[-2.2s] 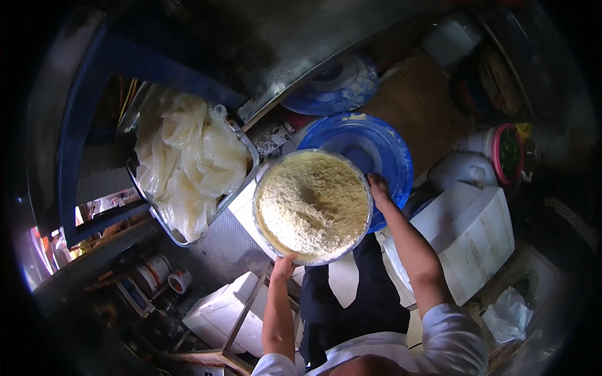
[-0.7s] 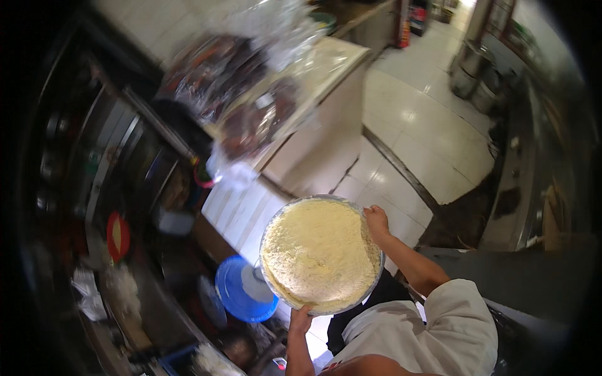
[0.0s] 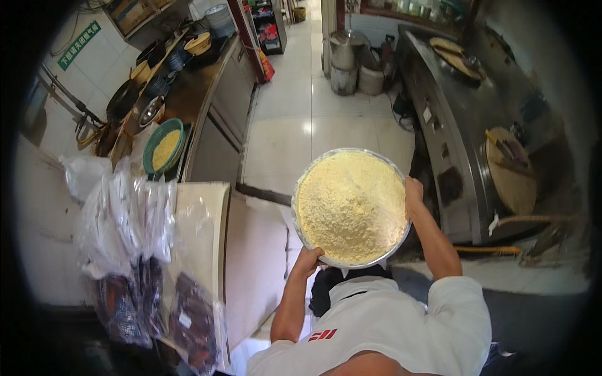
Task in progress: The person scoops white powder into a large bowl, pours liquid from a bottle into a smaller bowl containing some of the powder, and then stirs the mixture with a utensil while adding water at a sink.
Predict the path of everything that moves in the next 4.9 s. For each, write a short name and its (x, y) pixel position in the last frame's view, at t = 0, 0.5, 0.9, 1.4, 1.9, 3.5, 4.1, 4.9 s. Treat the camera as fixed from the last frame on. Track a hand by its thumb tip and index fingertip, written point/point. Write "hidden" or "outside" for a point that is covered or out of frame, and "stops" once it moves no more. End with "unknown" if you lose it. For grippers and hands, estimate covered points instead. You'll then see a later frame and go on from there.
large metal bowl of flour: (352, 208) (296, 99) (230, 66) (200, 66) (197, 68) (190, 83) hidden hidden
left hand: (324, 254)/(324, 240) (289, 149)/(290, 144) (238, 111)/(238, 110) (210, 97)/(209, 99) (207, 93)/(206, 97) (404, 166)/(408, 167) (397, 278)/(398, 274) outside
right hand: (406, 179)/(403, 182) (354, 90)/(352, 94) (277, 55)/(278, 58) (227, 59)/(226, 61) (217, 66)/(218, 69) (285, 209)/(287, 206) (286, 281)/(285, 281) (305, 312)/(304, 311)

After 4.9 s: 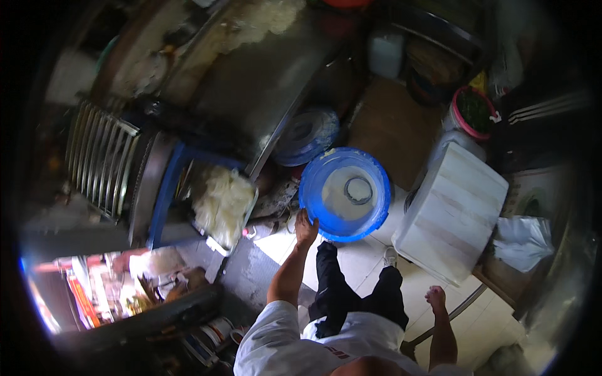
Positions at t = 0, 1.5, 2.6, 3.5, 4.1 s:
blue plastic bucket: (344, 194) (346, 190) (346, 190) (348, 191) (337, 157)
round blue bucket lid: (306, 136) (306, 136) (344, 187) (349, 188) (337, 153)
left hand: (316, 218)/(305, 208) (340, 177)/(341, 171) (317, 227)/(312, 224) (315, 209)/(314, 202) (295, 190)/(290, 180)
right hand: (430, 292)/(430, 288) (361, 284)/(363, 280) (378, 248)/(376, 249) (385, 217)/(389, 216) (387, 187)/(390, 186)

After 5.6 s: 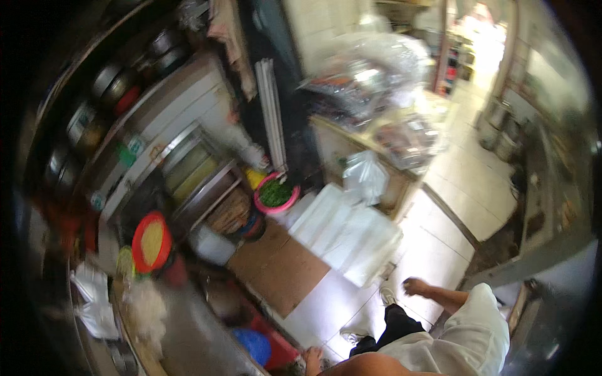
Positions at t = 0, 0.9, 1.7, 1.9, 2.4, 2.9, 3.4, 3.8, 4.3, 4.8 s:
steel mixing bowl: hidden (571, 161) (571, 161) (571, 161) (571, 161) (569, 160) (562, 143) (522, 102) (482, 88) (449, 74)
metal spoon: hidden hidden hidden hidden (573, 163) (573, 163) (573, 163) (573, 163) (573, 163) (436, 101)
left hand: (313, 347)/(316, 345) (425, 245)/(420, 243) (483, 159)/(482, 158) (478, 159)/(476, 160) (492, 144)/(490, 145) (494, 138)/(492, 139) (502, 133)/(500, 134) (515, 106)/(511, 107) (481, 102)/(474, 98) (448, 85)/(440, 83)
right hand: (404, 290)/(402, 287) (505, 230)/(504, 228) (530, 212)/(529, 215) (541, 186)/(542, 185) (556, 164)/(556, 164) (567, 167)/(566, 168) (563, 153)/(562, 155) (528, 114)/(527, 114) (487, 99)/(485, 97) (453, 78)/(448, 77)

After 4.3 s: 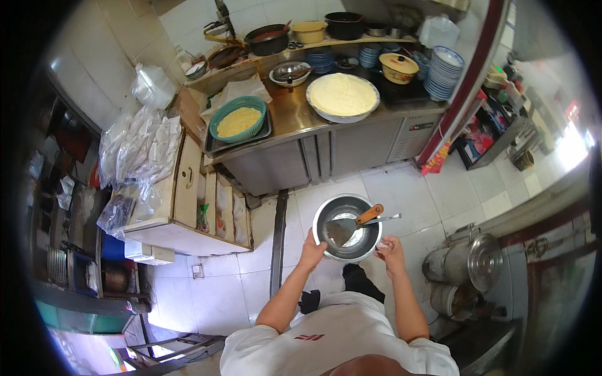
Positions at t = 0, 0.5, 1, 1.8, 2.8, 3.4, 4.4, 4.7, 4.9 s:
steel mixing bowl: (347, 227) (303, 158) (292, 133) (367, 224) outside outside outside stops
wooden-handled metal spatula: (353, 224) (353, 224) (353, 224) (353, 224) (353, 224) (353, 224) (353, 224) (353, 224) outside
metal spoon: (379, 220) (332, 160) (315, 146) (371, 253) outside outside outside hidden hidden
left hand: (325, 243)/(320, 225) (283, 172)/(283, 161) (272, 138)/(275, 129) (353, 197)/(371, 200) outside outside outside outside outside
right hand: (379, 248)/(383, 239) (339, 161)/(339, 153) (320, 132)/(323, 125) (373, 258)/(381, 260) outside outside outside outside outside

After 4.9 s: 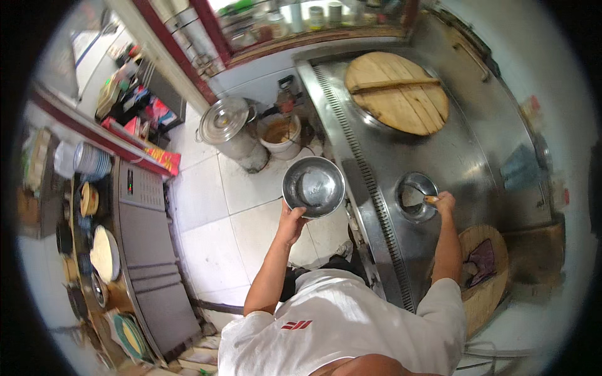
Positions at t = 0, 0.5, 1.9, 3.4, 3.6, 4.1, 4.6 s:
wooden-handled metal spatula: (420, 197) (402, 163) (127, 231) (124, 249) (125, 253) (118, 229) (126, 234)
small steel bowl: (313, 187) (210, 232) (123, 276) (104, 262) (106, 265) (109, 271) (111, 270)
left hand: (308, 208)/(302, 189) (212, 251)/(205, 239) (130, 284)/(129, 287) (108, 267)/(110, 271) (110, 270)/(112, 274) (113, 276)/(114, 279) (115, 276)/(116, 278)
right hand: (440, 200)/(444, 198) (404, 203)/(402, 192) (108, 238)/(110, 238) (95, 247)/(95, 246) (96, 251)/(95, 250) (96, 235)/(98, 233) (104, 239)/(106, 239)

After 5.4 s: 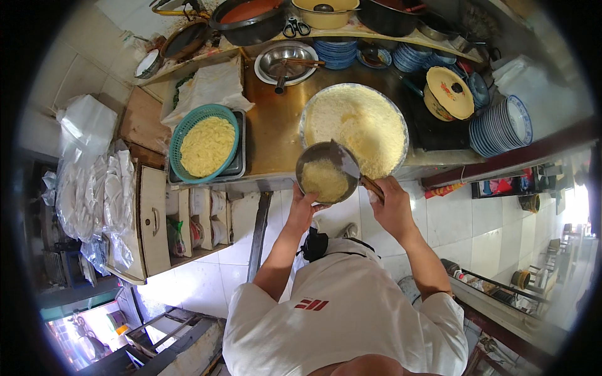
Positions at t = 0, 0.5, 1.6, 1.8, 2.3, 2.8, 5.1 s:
wooden-handled metal spatula: (353, 168) (374, 139) (381, 183) (415, 246) outside outside hidden
small steel bowl: (326, 174) (325, 173) (369, 198) (386, 221) (368, 317) outside (289, 220)
left hand: (317, 192)/(309, 178) (315, 191)/(309, 178) (352, 212)/(351, 196) (364, 236)/(371, 216) (344, 310)/(362, 303) outside (237, 264)/(236, 254)
right hand: (373, 194)/(374, 184) (388, 176)/(394, 169) (387, 234)/(394, 215) (399, 265)/(413, 259) outside outside (307, 239)/(313, 242)

